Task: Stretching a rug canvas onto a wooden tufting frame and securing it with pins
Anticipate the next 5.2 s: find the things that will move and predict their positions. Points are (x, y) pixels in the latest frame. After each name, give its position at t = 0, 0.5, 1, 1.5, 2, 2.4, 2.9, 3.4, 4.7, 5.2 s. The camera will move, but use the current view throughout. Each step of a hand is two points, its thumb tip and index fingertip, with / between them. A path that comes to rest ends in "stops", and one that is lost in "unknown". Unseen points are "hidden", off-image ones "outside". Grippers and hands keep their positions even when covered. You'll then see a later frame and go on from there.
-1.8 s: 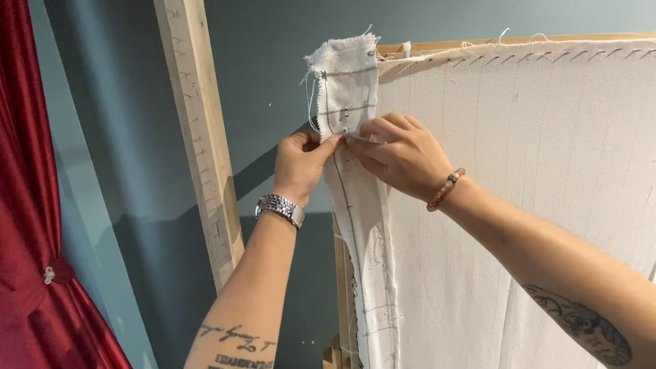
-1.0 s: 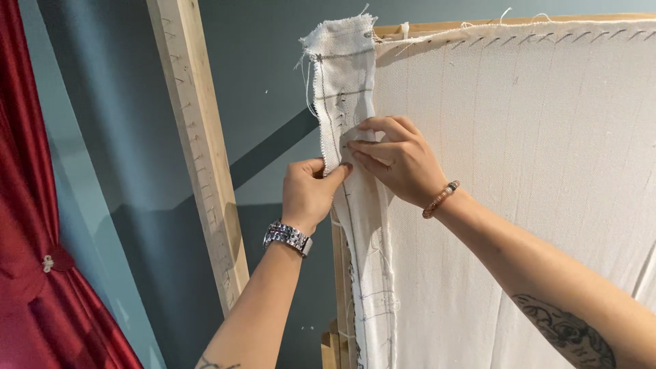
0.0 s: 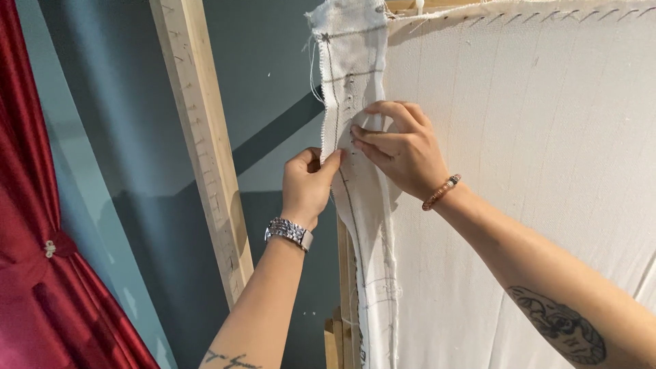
white rug canvas: (497, 164) (514, 180) (508, 182) (504, 188) (510, 188) (522, 199) (520, 206) (519, 203) (504, 210) (491, 201)
left hand: (340, 152)/(340, 159) (358, 188)/(358, 198) (344, 189)/(339, 197) (348, 179)/(343, 190) (349, 163)/(345, 164) (346, 183)/(340, 193) (361, 218)/(352, 236) (348, 224)/(346, 237) (352, 211)/(344, 221) (350, 212)/(338, 227)
right hand: (357, 142)/(354, 135) (369, 177)/(361, 169) (364, 177)/(357, 168) (362, 170)/(360, 170) (357, 169)/(363, 169) (374, 188)/(370, 183) (366, 199)/(365, 191) (363, 204)/(361, 189) (362, 212)/(360, 207) (357, 200)/(358, 199)

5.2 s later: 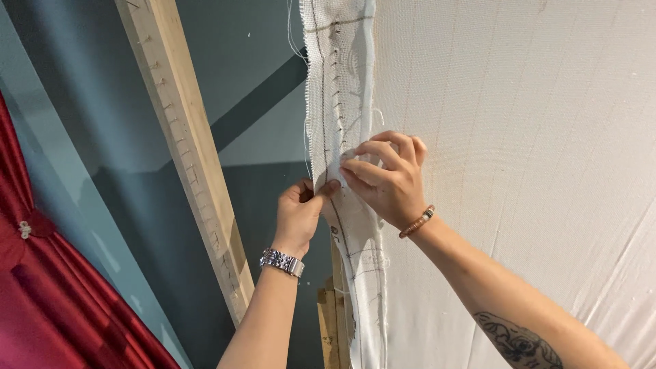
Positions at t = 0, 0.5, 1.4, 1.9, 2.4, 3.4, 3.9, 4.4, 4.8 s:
white rug canvas: (487, 164) (485, 171) (484, 182) (488, 188) (482, 183) (482, 195) (478, 187) (468, 185) (468, 193)
left hand: (339, 181)/(326, 197) (334, 187)/(326, 201) (347, 209)/(342, 222) (332, 218)/(335, 227) (331, 211)/(327, 219) (348, 240)/(344, 261) (341, 245)/(338, 253) (333, 237)/(328, 253) (337, 239)/(332, 261)
right hand: (345, 167)/(346, 166) (351, 170)/(350, 166) (344, 191)/(347, 189) (341, 194)/(346, 190) (354, 208)/(355, 204) (350, 217)/(353, 215) (349, 216)/(352, 215) (349, 215)/(352, 214) (357, 235)/(355, 233)

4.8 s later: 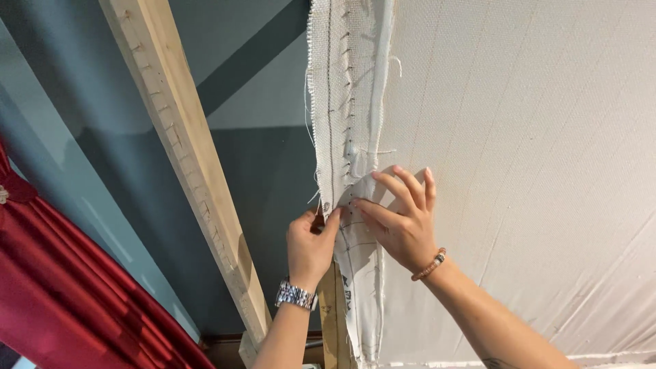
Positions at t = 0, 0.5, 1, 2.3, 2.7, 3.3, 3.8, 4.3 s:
white rug canvas: (490, 162) (492, 168) (492, 170) (492, 185) (489, 187) (489, 184) (484, 185) (485, 189)
left hand: (338, 211)/(331, 234) (343, 238)/(343, 245) (339, 234)/(337, 245) (341, 262)/(340, 276) (351, 261)/(346, 274) (342, 264)/(337, 277) (333, 252)/(330, 262) (343, 248)/(337, 257)

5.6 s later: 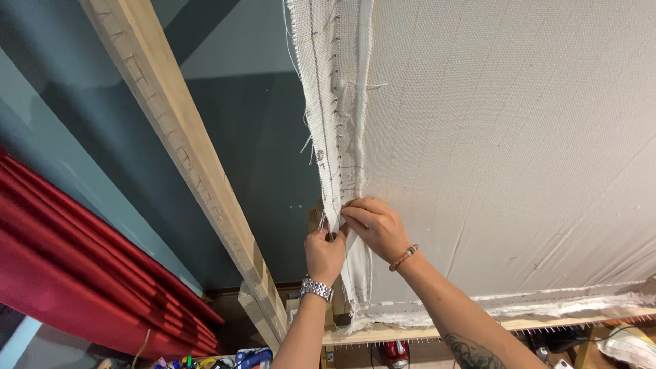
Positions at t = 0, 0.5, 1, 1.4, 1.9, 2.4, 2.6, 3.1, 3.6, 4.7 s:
left hand: (342, 225)/(341, 241) (342, 229)/(336, 245) (339, 227)/(334, 235) (342, 226)/(336, 234) (338, 223)/(334, 233) (346, 235)/(339, 244) (342, 238)/(342, 248) (340, 240)/(336, 248) (336, 233)/(331, 240) (342, 249)/(340, 250)
right hand: (346, 214)/(342, 211) (347, 212)/(345, 211) (369, 213)/(360, 211) (361, 224)/(354, 219) (361, 222)/(354, 216) (342, 229)/(346, 226) (341, 229)/(345, 227) (335, 231)/(344, 228) (344, 218)/(346, 218) (339, 243)/(343, 238)

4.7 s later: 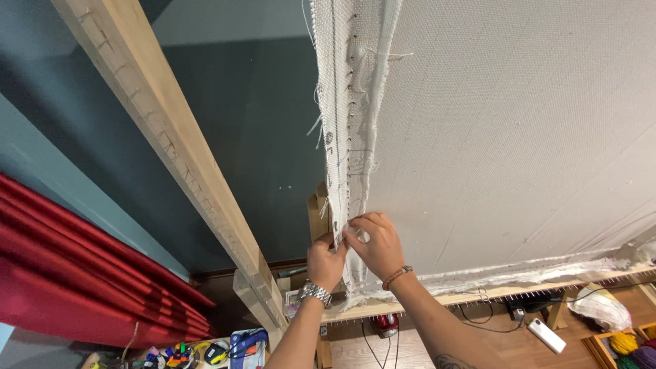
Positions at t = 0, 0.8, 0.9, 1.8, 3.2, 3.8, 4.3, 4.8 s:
white rug canvas: (485, 131) (485, 122) (482, 123) (479, 136) (473, 140) (476, 140) (475, 139) (469, 137)
left hand: (348, 238)/(345, 239) (340, 241)/(327, 246) (341, 235)/(325, 246) (347, 244)/(334, 249) (346, 244)/(332, 256) (352, 256)/(343, 264) (338, 255)/(328, 265) (338, 251)/(328, 263)
right hand: (346, 233)/(350, 228) (354, 227)/(354, 221) (353, 225)/(352, 222) (349, 243)/(347, 240) (352, 247)/(356, 248) (354, 250)/(354, 250) (354, 251)/(356, 249) (348, 244)/(355, 247)

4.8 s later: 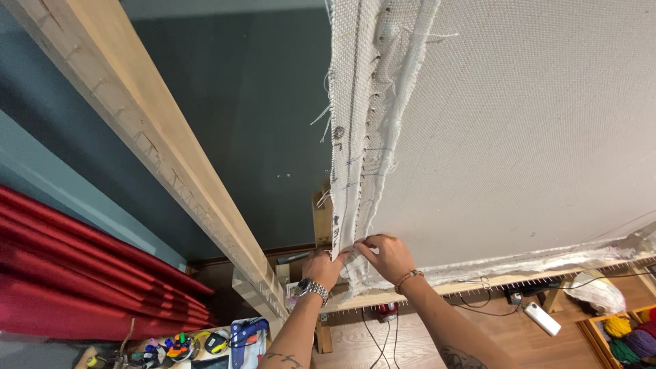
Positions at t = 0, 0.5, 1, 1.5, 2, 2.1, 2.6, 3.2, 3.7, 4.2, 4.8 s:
white rug canvas: (494, 129) (477, 136) (465, 150) (449, 168) (447, 170) (446, 174) (450, 179) (445, 182) (439, 181) stops
left hand: (345, 252)/(334, 264) (356, 256)/(334, 267) (357, 260)/(354, 255) (346, 265)/(332, 283) (346, 261)/(331, 280) (348, 262)/(335, 282) (356, 268)/(352, 267) (352, 271)/(341, 287) (351, 267)/(340, 282) (359, 276)/(351, 281) (352, 277)/(345, 288)
right hand: (356, 245)/(363, 247) (360, 249)/(364, 252) (358, 258)/(357, 254) (363, 257)/(361, 254) (355, 258)/(360, 255) (355, 258)/(359, 257) (356, 265)/(359, 263) (356, 264)/(359, 263) (356, 264)/(361, 261) (355, 269)/(360, 270) (353, 267)/(358, 268)

